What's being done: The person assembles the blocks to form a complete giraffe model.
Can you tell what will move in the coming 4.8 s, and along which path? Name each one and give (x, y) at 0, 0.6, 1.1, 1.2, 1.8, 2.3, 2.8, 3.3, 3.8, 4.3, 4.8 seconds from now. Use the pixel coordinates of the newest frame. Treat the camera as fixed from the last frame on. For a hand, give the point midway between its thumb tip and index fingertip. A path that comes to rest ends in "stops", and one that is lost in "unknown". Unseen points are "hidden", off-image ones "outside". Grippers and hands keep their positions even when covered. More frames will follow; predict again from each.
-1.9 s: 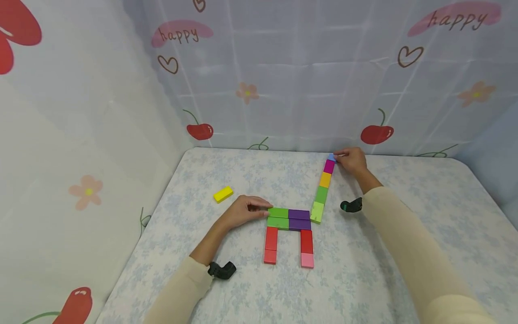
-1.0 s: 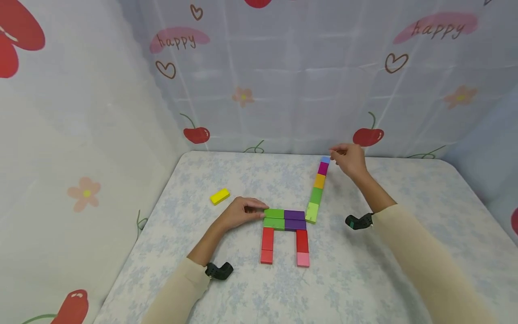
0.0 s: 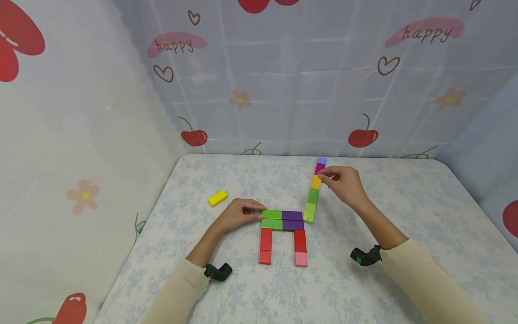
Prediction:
brown triangular block: hidden hidden (376, 225) (376, 225) (376, 222) (374, 225) (372, 226) (376, 221) (376, 221) (375, 220) (371, 210)
right hand: (322, 176) (338, 195) (365, 207) (371, 210) (380, 222) (375, 223) (376, 221) (380, 218) (379, 224) (379, 222) (377, 212)

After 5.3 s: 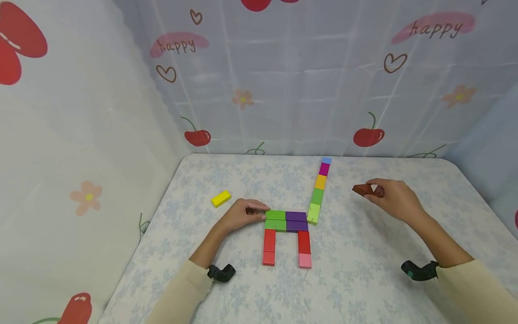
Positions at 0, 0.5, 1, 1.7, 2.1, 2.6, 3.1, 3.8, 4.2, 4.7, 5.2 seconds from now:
brown triangular block: (363, 190) (350, 177) (346, 169) (343, 164) stops
right hand: (369, 193) (357, 179) (351, 170) (350, 167) (348, 166) (346, 165) (346, 165) (346, 165) (347, 166) (351, 173) (347, 186)

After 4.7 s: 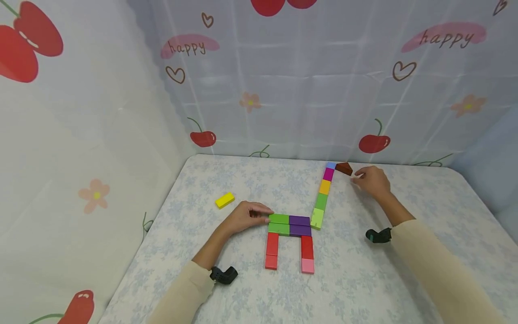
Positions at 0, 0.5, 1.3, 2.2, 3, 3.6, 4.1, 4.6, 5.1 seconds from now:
yellow rectangular block: (225, 200) (225, 200) (225, 200) (225, 200) (225, 200) (227, 199) (234, 208) (248, 216) (256, 221)
left hand: (273, 217) (273, 217) (274, 217) (273, 216) (232, 191) (232, 199) (239, 206) (253, 216) (260, 222)
right hand: (356, 178) (352, 192) (332, 210) (323, 221) stops

